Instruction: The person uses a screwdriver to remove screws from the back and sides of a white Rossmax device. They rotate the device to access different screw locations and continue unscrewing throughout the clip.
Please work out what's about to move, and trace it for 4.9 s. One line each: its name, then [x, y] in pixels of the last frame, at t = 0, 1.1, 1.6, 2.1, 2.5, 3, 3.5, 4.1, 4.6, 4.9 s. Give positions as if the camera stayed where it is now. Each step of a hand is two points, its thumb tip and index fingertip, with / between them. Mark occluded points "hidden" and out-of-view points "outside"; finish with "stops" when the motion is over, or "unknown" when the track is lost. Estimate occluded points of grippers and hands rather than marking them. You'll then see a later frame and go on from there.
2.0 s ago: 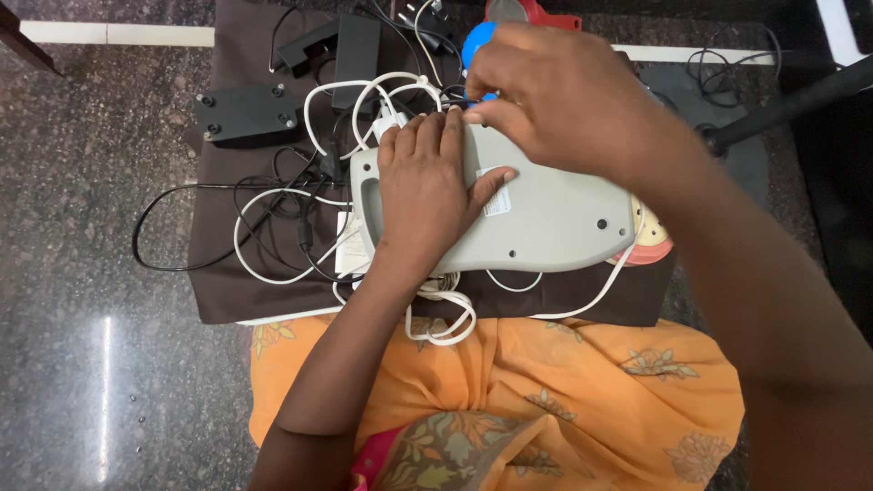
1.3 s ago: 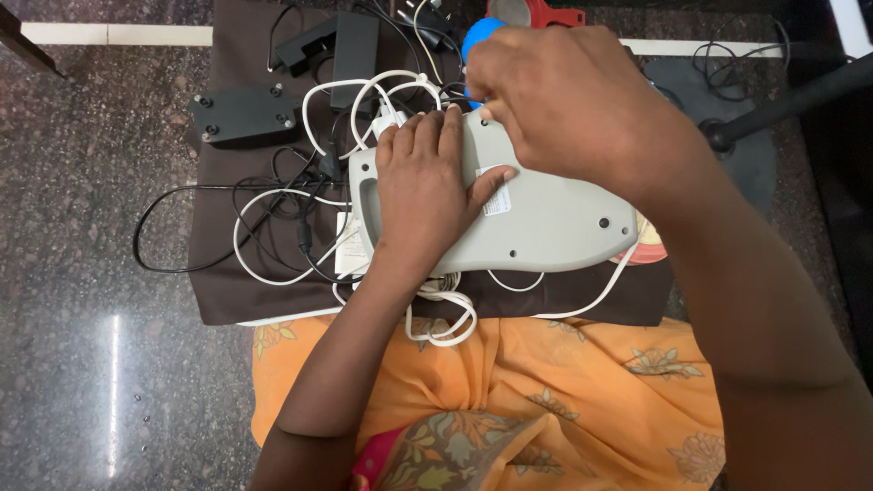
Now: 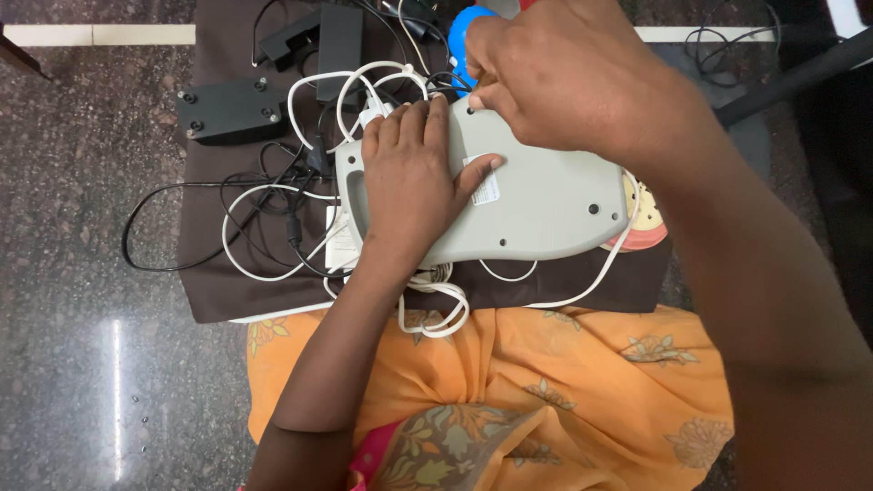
amber-handled screwdriver: hidden [574, 249] [523, 240] [523, 230] [522, 233] [526, 243] [522, 240] [548, 232] [577, 226] [723, 202]
left hand: [501, 160]/[436, 97] [494, 276]/[486, 139] [496, 268]/[489, 135] [496, 267]/[485, 135] [498, 266]/[487, 134] [499, 265]/[485, 136] [497, 268]/[488, 137] [499, 268]/[489, 137] stops
right hand: [471, 96]/[493, 71] [600, 266]/[595, 243] [569, 272]/[544, 246] [531, 240]/[531, 210] [532, 249]/[562, 228] [514, 272]/[520, 237] [523, 252]/[537, 236] [522, 245]/[546, 228] [544, 243]/[561, 218] [747, 227]/[747, 193]

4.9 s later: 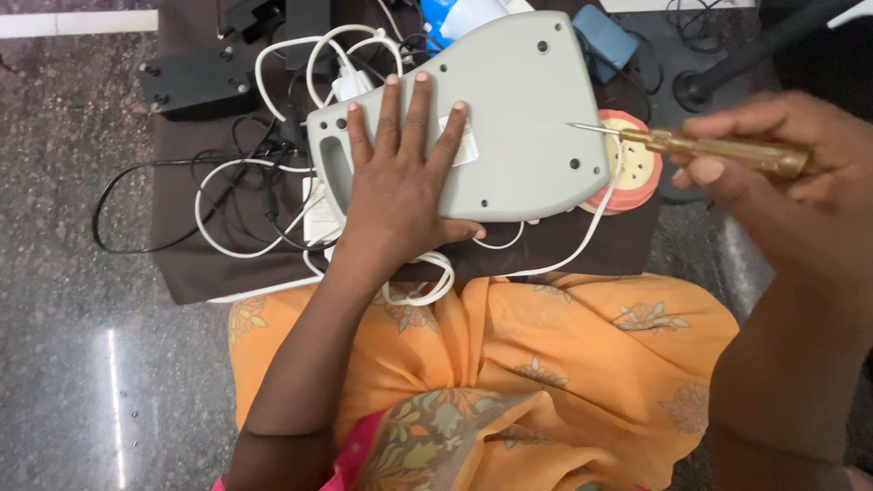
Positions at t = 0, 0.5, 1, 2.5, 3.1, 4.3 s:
white Rossmax nebulizer: [467, 132] [454, 128] [456, 130] [451, 125] [453, 121] [363, 64]
amber-handled screwdriver: [682, 142] [688, 185] [646, 174] [613, 99] [598, 109] [429, 166]
left hand: [477, 238]/[461, 104] [503, 239]/[498, 129] [505, 239]/[500, 130] [324, 167]/[305, 138] [325, 146]/[295, 105] outside
right hand: [706, 163]/[706, 131] [700, 211]/[700, 177] [675, 194]/[658, 174] [596, 123]/[590, 120] [581, 133]/[584, 115] [414, 180]/[415, 175]

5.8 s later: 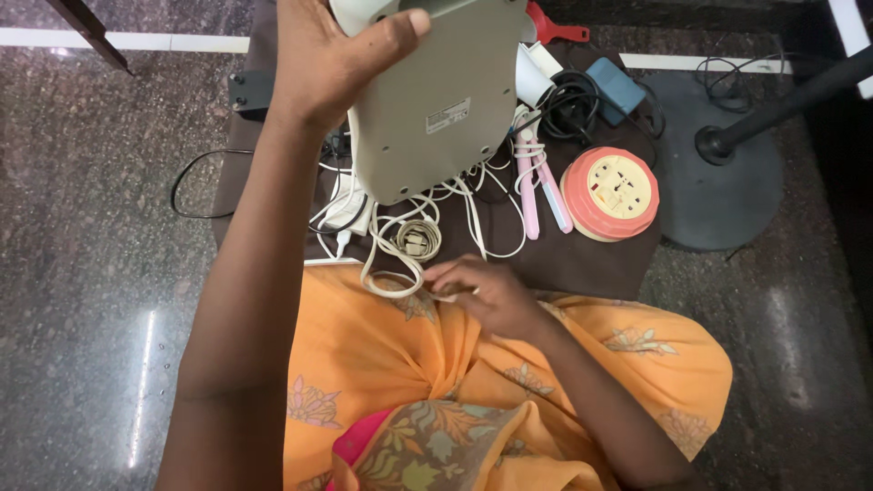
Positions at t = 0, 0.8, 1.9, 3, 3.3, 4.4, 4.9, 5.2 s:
amber-handled screwdriver: hidden hidden hidden [745, 206] [700, 188] [475, 98] [475, 84] [480, 107]
left hand: [412, 20]/[393, 9] [400, 26]/outside [430, 74]/outside [438, 70]/outside [428, 67]/outside [459, 92]/outside [463, 87]/outside [465, 84]/outside
right hand: [453, 289]/[441, 281] [429, 284]/[416, 275] outside [715, 227]/[719, 209] outside [492, 122]/[492, 75] [491, 88]/[498, 81] [467, 130]/[488, 91]

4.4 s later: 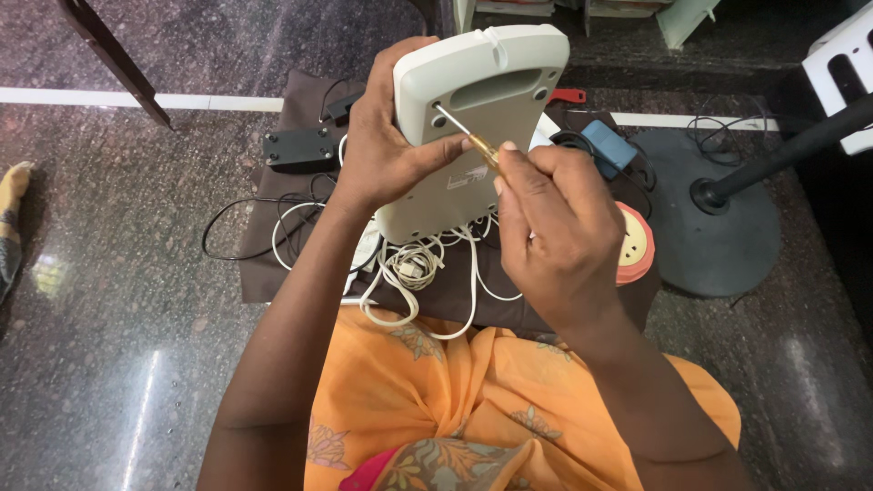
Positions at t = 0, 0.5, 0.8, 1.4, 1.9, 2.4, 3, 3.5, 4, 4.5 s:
white Rossmax nebulizer: [457, 143] [467, 140] [466, 138] stops
amber-handled screwdriver: [488, 154] [488, 143] [492, 161] [582, 200] [579, 177] [575, 140] [569, 129] [568, 126] [578, 125] [586, 123]
left hand: [474, 147]/[428, 43] [477, 143]/[435, 52] [479, 141]/[436, 49] [459, 124]/[436, 37] [468, 107]/[462, 13] [470, 114]/[471, 14] [475, 117]/[463, 4] [467, 134]/[401, 15] [473, 133]/[426, 34] [471, 132]/[423, 34]
right hand: [502, 173]/[502, 137] [501, 146]/[507, 141] [481, 179]/[499, 149] [576, 209]/[585, 186] [575, 188]/[589, 167] [570, 149]/[585, 129] [553, 136]/[570, 123] [558, 132]/[574, 113] [575, 135]/[591, 118] [574, 123]/[591, 116]

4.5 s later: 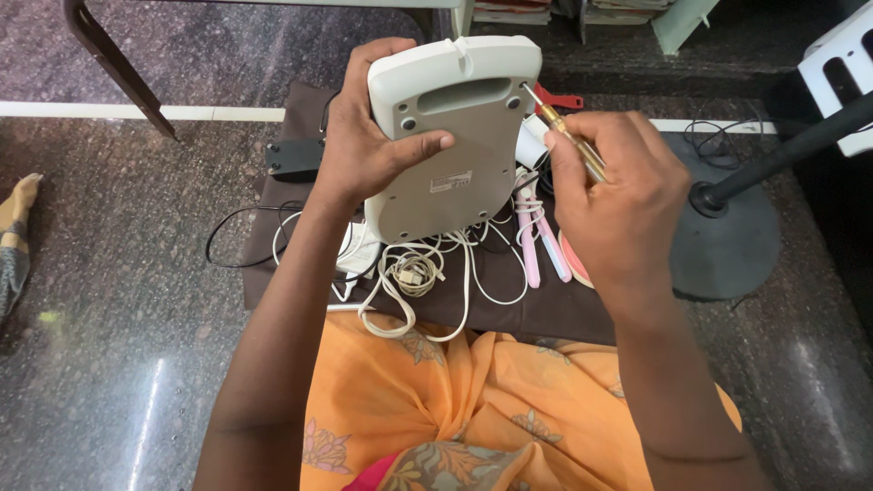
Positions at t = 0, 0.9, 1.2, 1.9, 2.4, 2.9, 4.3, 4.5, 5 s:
white Rossmax nebulizer: [449, 145] [442, 143] [449, 139] [454, 132] [447, 131] [444, 135] [563, 272] [553, 280] [547, 282]
amber-handled screwdriver: [565, 134] [567, 212] [553, 203] [541, 192] [546, 200] [537, 204] [718, 244] [754, 270] [717, 268]
left hand: [455, 143]/[405, 48] [442, 163]/[365, 56] [438, 178]/[361, 73] [440, 207]/[362, 100] [436, 201]/[356, 100] [430, 199]/[362, 102] [459, 257]/[436, 214] [464, 271]/[429, 222] [467, 285]/[444, 230]
right hand: [553, 134]/[568, 127] [575, 225]/[588, 216] [557, 222]/[568, 212] [551, 203]/[558, 193] [549, 211]/[564, 202] [554, 224]/[538, 238] [720, 261]/[687, 246] [758, 282]/[719, 272] [736, 281]/[695, 275]

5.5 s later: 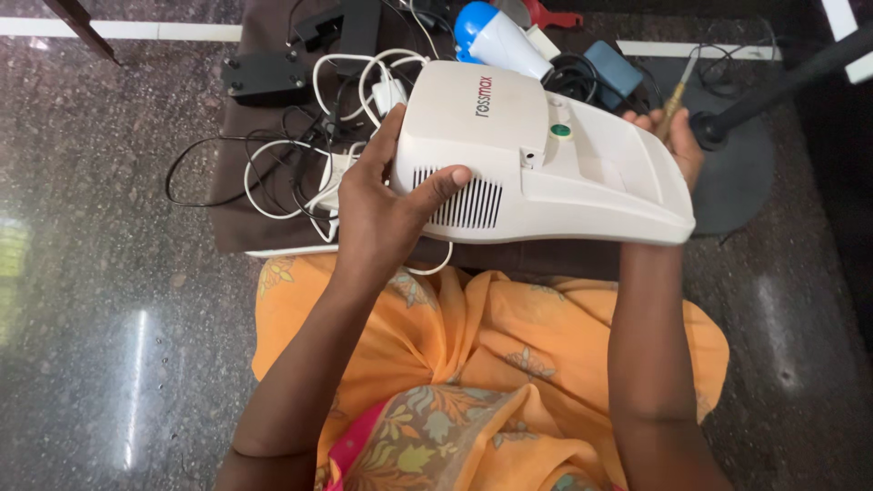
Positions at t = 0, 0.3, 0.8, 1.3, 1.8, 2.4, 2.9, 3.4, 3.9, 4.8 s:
white Rossmax nebulizer: [535, 161] [514, 135] [506, 128] [497, 133] [497, 127] [488, 135] [493, 137] [492, 142] [489, 147] [490, 135]
amber-handled screwdriver: [674, 104] [632, 34] [613, 39] [600, 48] [593, 74] [583, 110] [585, 107] [581, 110] [576, 117] [577, 215]
left hand: [470, 177]/[398, 113] [442, 167]/[380, 114] [459, 181]/[391, 134] [464, 197]/[395, 146] [464, 202]/[392, 146] [458, 206]/[391, 152] [461, 208]/[395, 147] [466, 214]/[397, 147] [461, 220]/[392, 155] [428, 106]/[416, 62]
right hand: [690, 109]/[658, 118] [653, 33]/[621, 48] [630, 9]/[601, 28] [604, 16]/[580, 43] [644, 31]/[620, 47] [586, 117]/[585, 117] [588, 118]/[586, 119] [585, 116]/[581, 119] [579, 123]/[577, 125] [588, 234]/[580, 213]

